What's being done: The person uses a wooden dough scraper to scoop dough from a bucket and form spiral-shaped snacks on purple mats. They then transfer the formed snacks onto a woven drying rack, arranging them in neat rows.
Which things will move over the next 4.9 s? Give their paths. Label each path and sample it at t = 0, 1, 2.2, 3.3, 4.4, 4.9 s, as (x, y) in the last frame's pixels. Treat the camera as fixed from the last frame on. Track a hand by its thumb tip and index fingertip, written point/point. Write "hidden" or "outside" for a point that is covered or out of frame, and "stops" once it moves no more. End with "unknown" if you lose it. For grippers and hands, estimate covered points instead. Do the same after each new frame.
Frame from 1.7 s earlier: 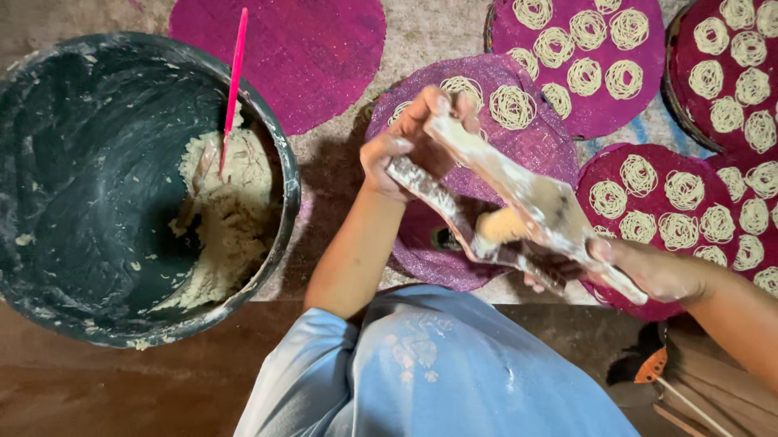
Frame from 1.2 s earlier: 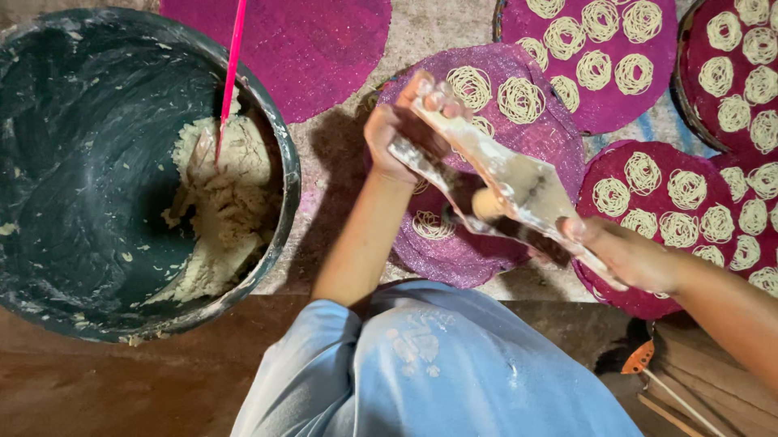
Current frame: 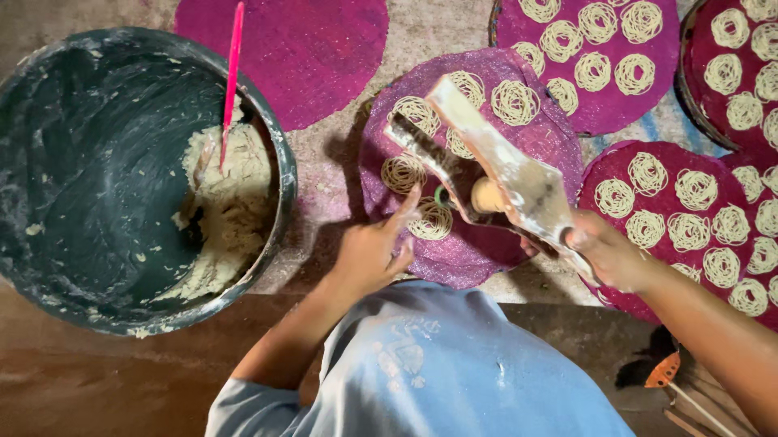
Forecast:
wooden dough press: (498, 188) (529, 174) (546, 184) (536, 219) (557, 228) (569, 200)
left hand: (410, 223)/(402, 177) (449, 73)/(469, 79) (446, 159)/(461, 141) (447, 108)/(465, 133) (491, 107)/(534, 127) (506, 100)/(523, 129)
right hand: (577, 234)/(526, 234) (574, 210)/(555, 244) (596, 230)/(555, 233) (582, 246)/(570, 280) (612, 254)/(577, 280) (609, 235)/(598, 265)

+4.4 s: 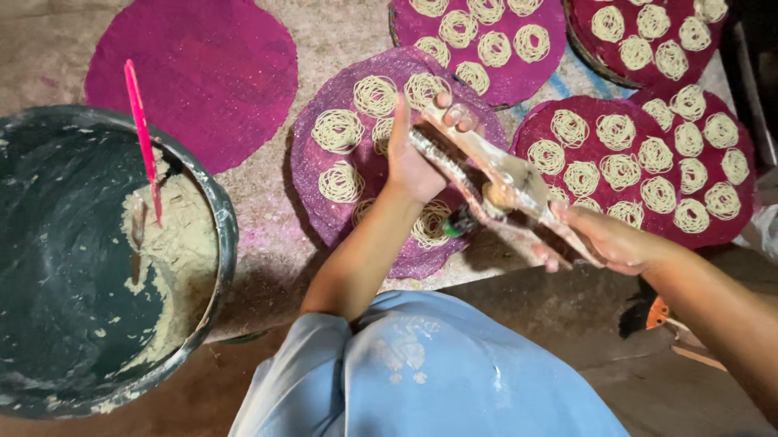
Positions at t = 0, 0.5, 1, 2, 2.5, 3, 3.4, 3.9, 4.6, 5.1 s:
wooden dough press: (501, 192) (506, 162) (509, 149) (473, 119) (455, 110) (465, 98) (477, 63) (341, 212) (161, 263) (78, 278)
wooden dough scraper: (136, 243) (136, 243) (136, 243) (136, 243) (136, 243) (136, 243) (136, 243) (136, 243) (188, 218) (211, 207)
left hand: (400, 97)/(445, 103) (418, 87)/(441, 109) (421, 76)/(448, 93) (370, 36)/(400, 57) (358, 50)/(385, 58) (369, 41)/(409, 46) (422, 101)/(416, 86) (370, 194)/(388, 175) (93, 326)/(123, 285) (118, 279)/(41, 275)
right hand: (561, 201)/(540, 236) (552, 185)/(554, 216) (558, 177)/(558, 202) (517, 139)/(515, 163) (502, 124)/(501, 133) (511, 112)/(511, 134) (516, 91)/(509, 98) (452, 197)/(428, 109) (250, 128)/(247, 127) (223, 165)/(197, 156)

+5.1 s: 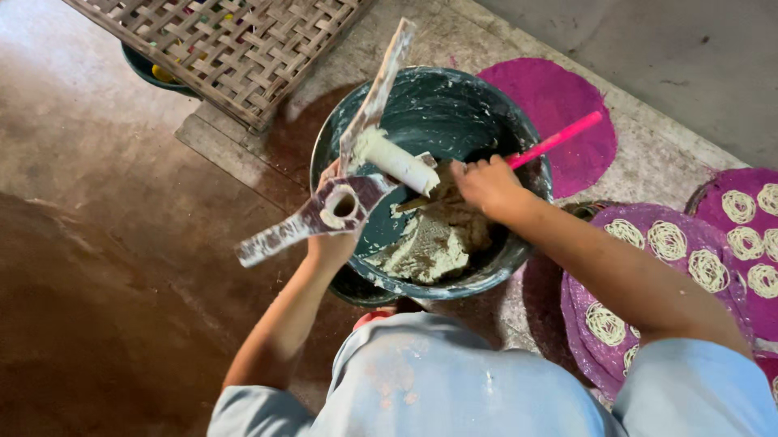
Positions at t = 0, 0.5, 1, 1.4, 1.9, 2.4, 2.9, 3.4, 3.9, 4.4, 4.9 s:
wooden dough press: (359, 182) (370, 198) (361, 184) (414, 204) (411, 190) (410, 181) (394, 155) (385, 130) (449, 161) (624, 353) (693, 368)
wooden dough scraper: (425, 200) (483, 203) (453, 253) (479, 204) (443, 213) (457, 203) (413, 139) (439, 176) (428, 201) (418, 227) (418, 227)
left hand: (372, 202)/(349, 163) (388, 206)/(361, 174) (374, 183)/(360, 158) (413, 225)/(422, 185) (408, 225)/(413, 183) (412, 209)/(420, 178) (401, 178)/(399, 139) (396, 148)/(388, 114) (434, 210)/(443, 186) (546, 341)/(578, 321) (616, 344)/(635, 319)
right hand: (466, 185)/(456, 166) (496, 224)/(499, 224) (480, 252)/(471, 249) (515, 220)/(519, 214) (515, 234)/(492, 219) (542, 222)/(508, 206) (483, 198)/(466, 160) (461, 201)/(454, 178) (500, 218)/(531, 148) (714, 430)/(720, 400) outside/(662, 374)

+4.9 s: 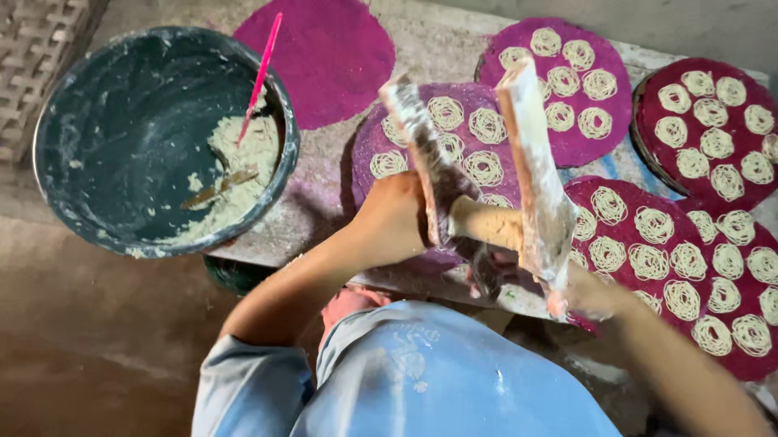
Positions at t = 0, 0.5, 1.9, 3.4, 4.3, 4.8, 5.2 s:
wooden dough press: (492, 218) (659, 234) (495, 258) (412, 274) (274, 252) (272, 255) (262, 265)
left hand: (439, 227)/(451, 198) (353, 189)/(346, 168) (420, 174)/(438, 162) (424, 274)/(429, 230) (308, 223)/(282, 190) (308, 227)/(280, 193) (303, 240)/(272, 203)
right hand: (561, 308)/(480, 236) (635, 326)/(601, 245) (559, 296)/(524, 307) (505, 303)/(484, 293) (449, 282)/(458, 267) (443, 283)/(448, 262) (451, 287)/(447, 271)

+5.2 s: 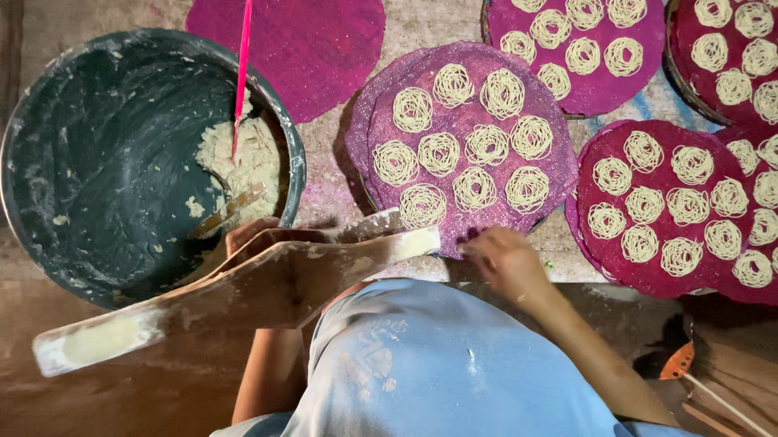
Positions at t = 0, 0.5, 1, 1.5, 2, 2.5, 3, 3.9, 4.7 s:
wooden dough press: (274, 277) (80, 324) (456, 170) (518, 218) (512, 206) (523, 200) (548, 182) (299, 34) (285, 53)
left hand: (311, 243)/(267, 206) (95, 253)/outside (399, 236)/(390, 113) (422, 131)/(437, 130) (422, 110)/(436, 124) (432, 107)/(461, 118) (418, 213)/(420, 183) (367, 197)/(350, 171) (352, 150)/(331, 136)
right hand: (472, 256)/(466, 241) (326, 204)/(283, 182) (562, 214)/(521, 193) (576, 240)/(557, 276) (560, 237)/(549, 265) (575, 229)/(560, 250) (602, 229)/(558, 235) (337, 71)/(334, 32) (562, 139)/(562, 131)

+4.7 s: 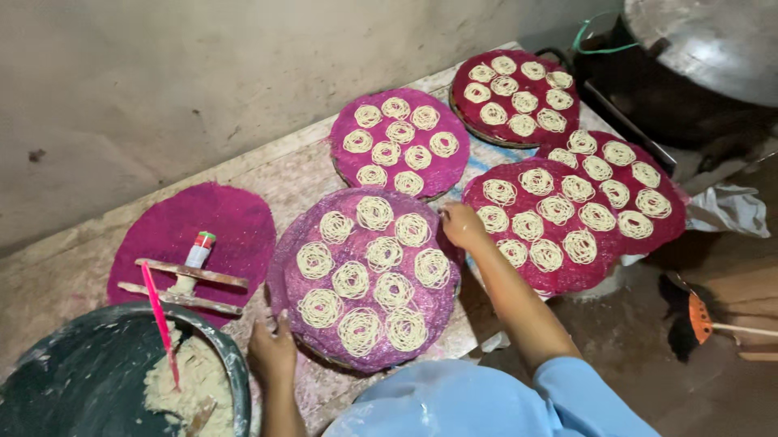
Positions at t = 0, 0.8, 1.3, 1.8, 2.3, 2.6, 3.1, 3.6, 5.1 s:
light purple mat with dough spirals: (362, 277) (348, 283) (344, 282) (349, 284) (350, 283) (354, 277) (514, 216) (554, 210) outside
left hand: (285, 315)/(262, 314) (270, 322)/(248, 317) (273, 329)/(254, 321) (271, 332)/(252, 329) (267, 332)/(255, 327) (261, 314)/(260, 313) (394, 224)/(388, 219) (444, 184)/(437, 179) outside
right hand: (441, 213)/(438, 207) (423, 221)/(422, 212) (422, 232)/(422, 216) (416, 242)/(421, 234) (412, 241)/(416, 220) (403, 234)/(402, 215) (565, 197)/(567, 175) (607, 203)/(617, 184) outside

